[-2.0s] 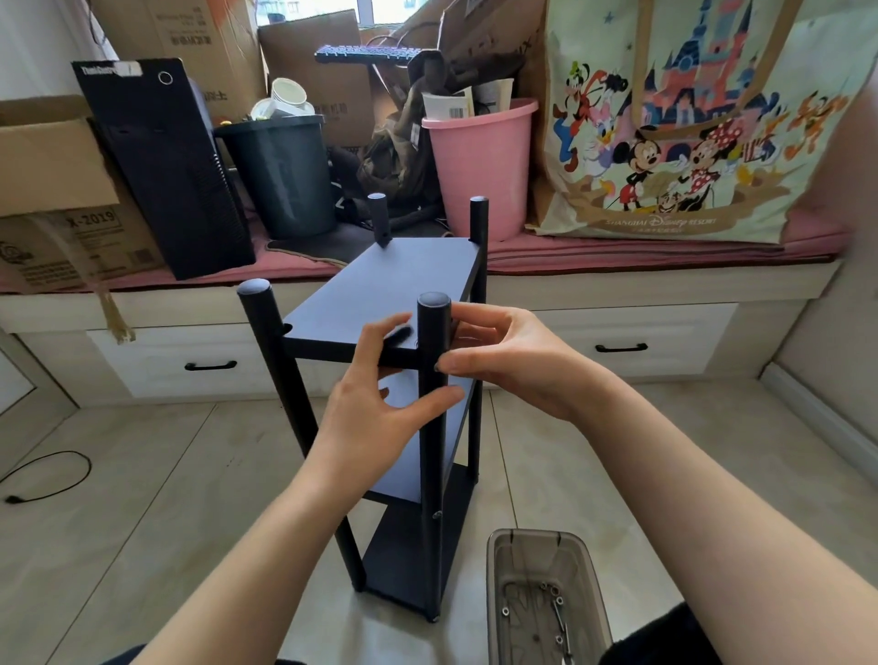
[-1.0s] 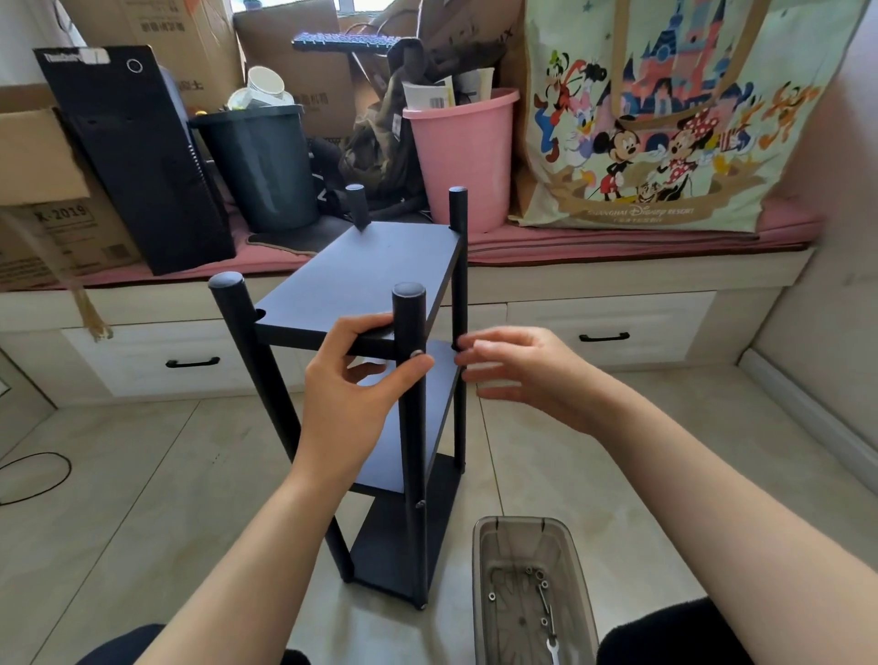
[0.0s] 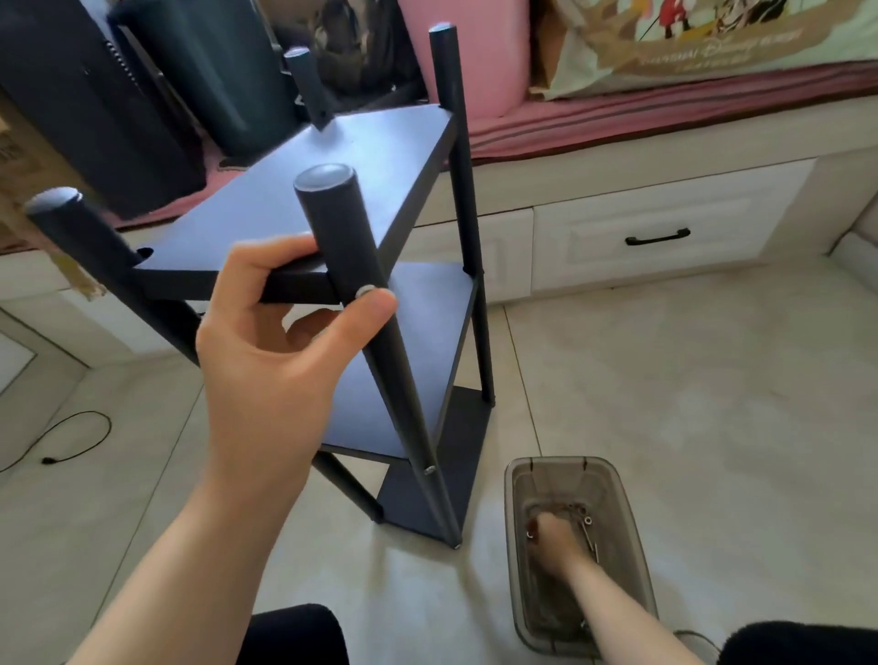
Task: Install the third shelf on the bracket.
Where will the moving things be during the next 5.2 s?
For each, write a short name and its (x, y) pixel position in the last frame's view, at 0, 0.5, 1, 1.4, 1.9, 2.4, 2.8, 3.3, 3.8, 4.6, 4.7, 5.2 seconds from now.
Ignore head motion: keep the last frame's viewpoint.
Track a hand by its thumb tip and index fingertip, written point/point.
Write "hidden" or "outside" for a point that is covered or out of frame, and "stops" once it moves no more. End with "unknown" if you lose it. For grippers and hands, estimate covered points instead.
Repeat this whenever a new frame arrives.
black three-tier shelf rack: (384, 329) (384, 322) (346, 371) (267, 448) (237, 451) (169, 469) (104, 471) (203, 440) (238, 471) (236, 495) (240, 494) (221, 490)
left hand: (380, 292)/(329, 246) (381, 292)/(331, 245) (392, 297)/(327, 249) (364, 342)/(277, 285) (247, 315)/(161, 275) outside outside (20, 513)/(30, 508) (99, 592)/(133, 572) (107, 640)/(140, 626) (110, 645)/(126, 639) (118, 659)/(83, 550)
right hand: (533, 538)/(527, 542) (542, 516)/(526, 525) (539, 418)/(529, 429) (439, 255)/(395, 269) (307, 331)/(299, 376) (171, 321)/(191, 346) (89, 370)/(93, 396) (121, 451)/(127, 464) (157, 518)/(158, 530) (181, 552)/(189, 566) (182, 558)/(193, 571) (161, 528)/(175, 540)

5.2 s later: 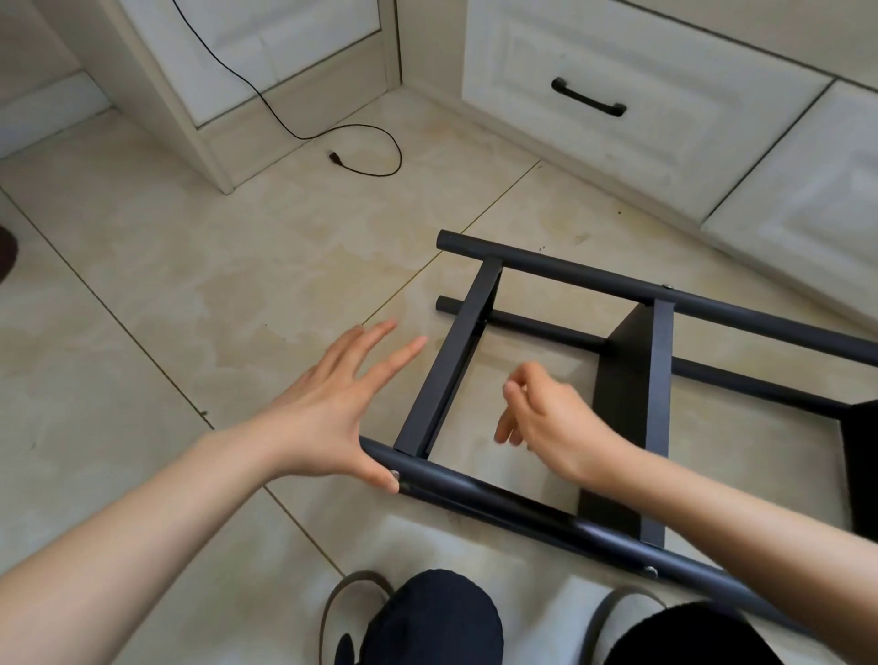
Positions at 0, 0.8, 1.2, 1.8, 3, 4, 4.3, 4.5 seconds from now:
black three-tier shelf rack: (638, 418) (626, 426) (629, 431) (631, 423) (632, 421) (638, 396) stops
small silver nut: hidden hidden hidden hidden hidden (473, 424) (453, 455) (437, 456)
left hand: (399, 492)/(423, 336) (392, 492)/(431, 386) (395, 497)/(426, 387) (399, 499)/(427, 402) (404, 492)/(440, 392) (410, 498)/(461, 377) stops
right hand: (503, 378)/(501, 401) (515, 250)/(523, 273) (516, 250)/(523, 276) (522, 246)/(528, 275) (524, 241)/(528, 273) (473, 428)/(463, 420) (452, 459)/(448, 453) (440, 458)/(433, 456)

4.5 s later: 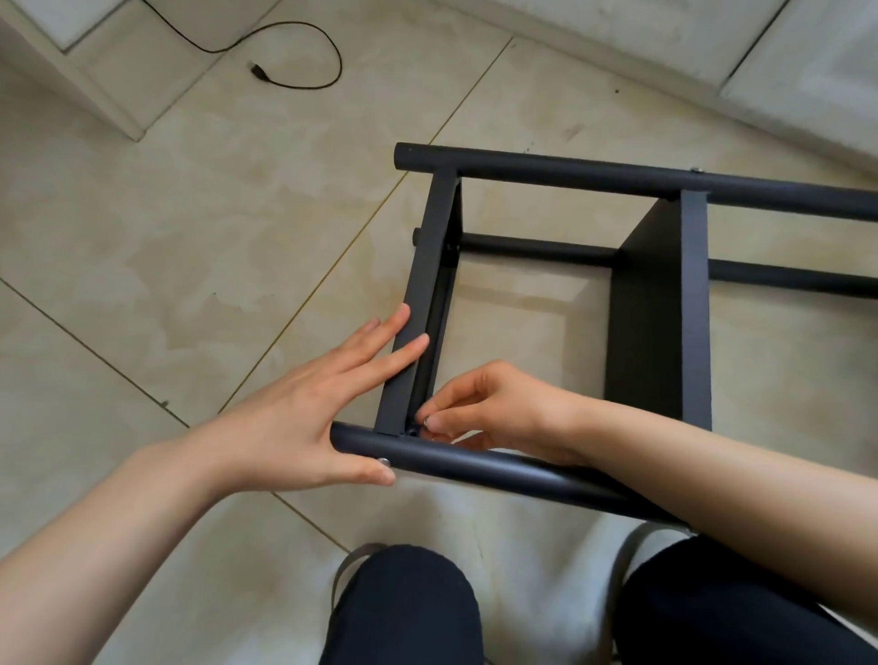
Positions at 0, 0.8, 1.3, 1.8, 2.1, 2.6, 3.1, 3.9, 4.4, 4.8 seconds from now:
right hand: (428, 426)/(419, 423) (397, 419)/(398, 430) (397, 420)/(398, 436) (398, 422)/(401, 438) (395, 425)/(389, 438) (396, 422)/(396, 437) (399, 427)/(407, 440) (393, 428)/(398, 439) stops

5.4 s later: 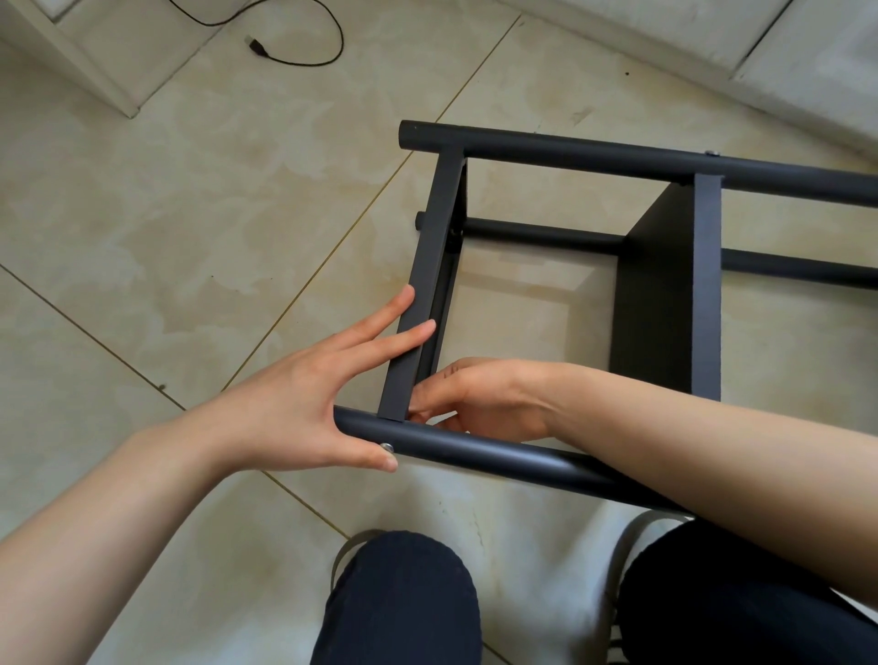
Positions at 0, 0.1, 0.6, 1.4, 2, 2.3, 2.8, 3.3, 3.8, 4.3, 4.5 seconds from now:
black three-tier shelf rack: (672, 310) (671, 310) (672, 309) (675, 317) (695, 336) (723, 333) outside hidden hidden hidden hidden
left hand: (396, 471)/(437, 322) (397, 470)/(438, 321) (399, 473)/(438, 321) (400, 468)/(391, 334) (391, 387)/(400, 349) (392, 356)/(408, 339) unknown
right hand: (401, 412)/(398, 424) (399, 414)/(404, 427) (406, 415)/(408, 421) (434, 424)/(420, 429) (498, 450)/(498, 452) (511, 434)/(510, 434) outside/(847, 215) unknown

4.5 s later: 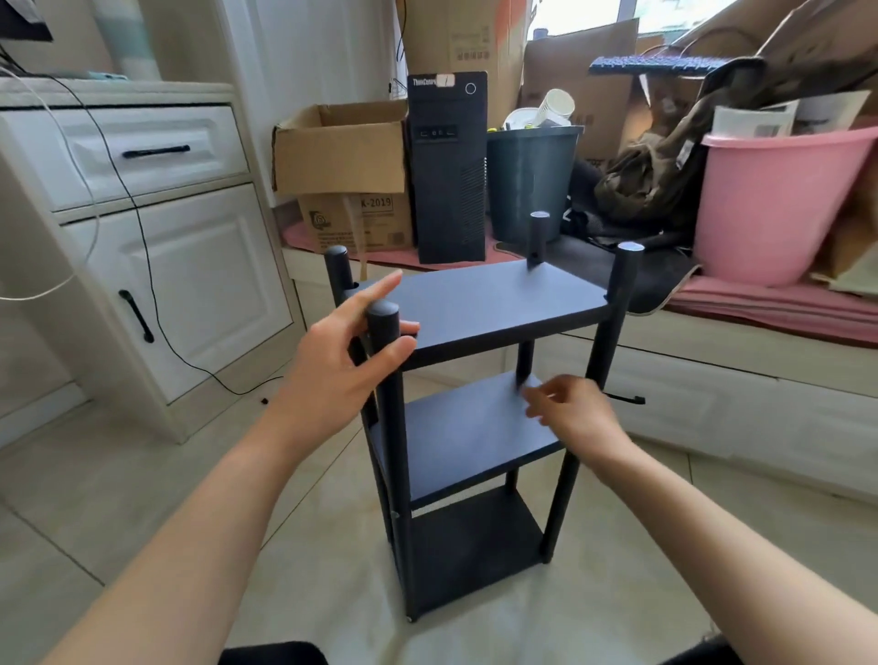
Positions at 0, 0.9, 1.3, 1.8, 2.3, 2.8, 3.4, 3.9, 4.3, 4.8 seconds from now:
black three-tier shelf rack: (466, 428) (481, 420) (503, 413) (546, 454) (521, 450) (521, 451) (522, 452) (537, 456) (555, 462) (566, 465)
left hand: (405, 339)/(398, 275) (489, 393)/(507, 327) (505, 345)/(513, 307) (557, 356)/(572, 365) (585, 359)/(613, 387) (582, 372)/(601, 390) (594, 374)/(617, 389) (671, 391)/(672, 388) (682, 398)/(686, 393) (680, 401)/(687, 395)
right hand: (524, 385)/(529, 402) (600, 378)/(601, 372) (603, 407)/(612, 392) (643, 445)/(646, 438) (575, 434)/(578, 427) (560, 454)/(560, 431) (585, 489)/(597, 460) (757, 620)/(763, 620) outside outside

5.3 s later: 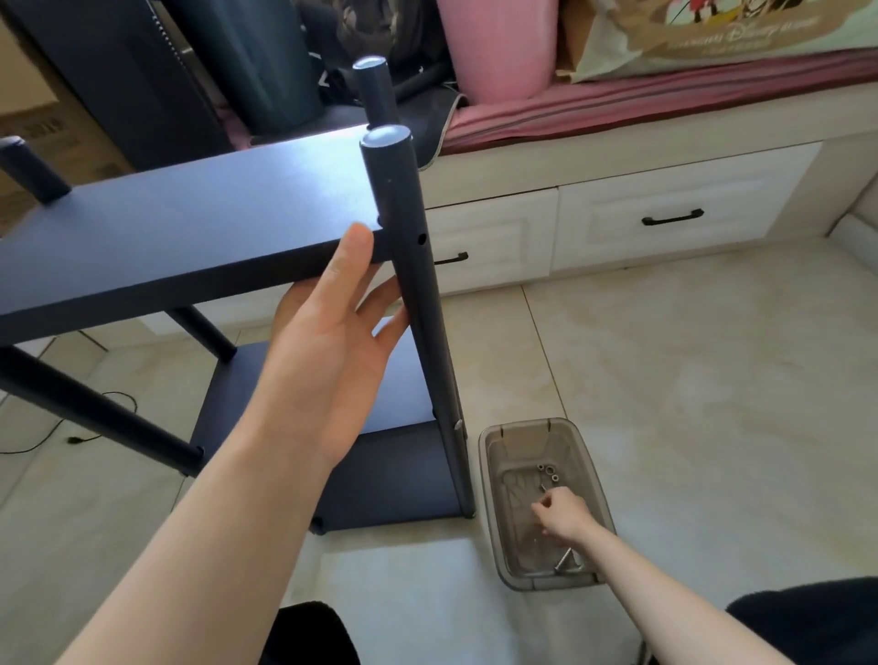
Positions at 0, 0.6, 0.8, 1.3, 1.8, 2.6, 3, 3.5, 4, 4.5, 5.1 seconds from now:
black three-tier shelf rack: (281, 363) (326, 334) (329, 329) (303, 348) (250, 397) (265, 387) (262, 390) (260, 389) stops
long silver bolt: hidden hidden hidden hidden (486, 429) (455, 238) (442, 238) (432, 238) stops
left hand: (364, 238)/(399, 234) (379, 243)/(405, 240) (378, 245)/(400, 238) (386, 251)/(411, 242) (387, 240)/(410, 231) (396, 256)/(408, 233) (394, 258)/(405, 234) (395, 253)/(404, 225) (393, 252)/(403, 225) stops
right hand: (534, 505)/(538, 520) (542, 497)/(549, 494) (538, 494)/(543, 495) (533, 482)/(524, 482) (493, 426)/(489, 424) (490, 262)/(478, 251) (473, 253)/(458, 247) (445, 253)/(441, 242) (439, 254)/(440, 240) (435, 252)/(445, 251) (435, 247)/(444, 246)

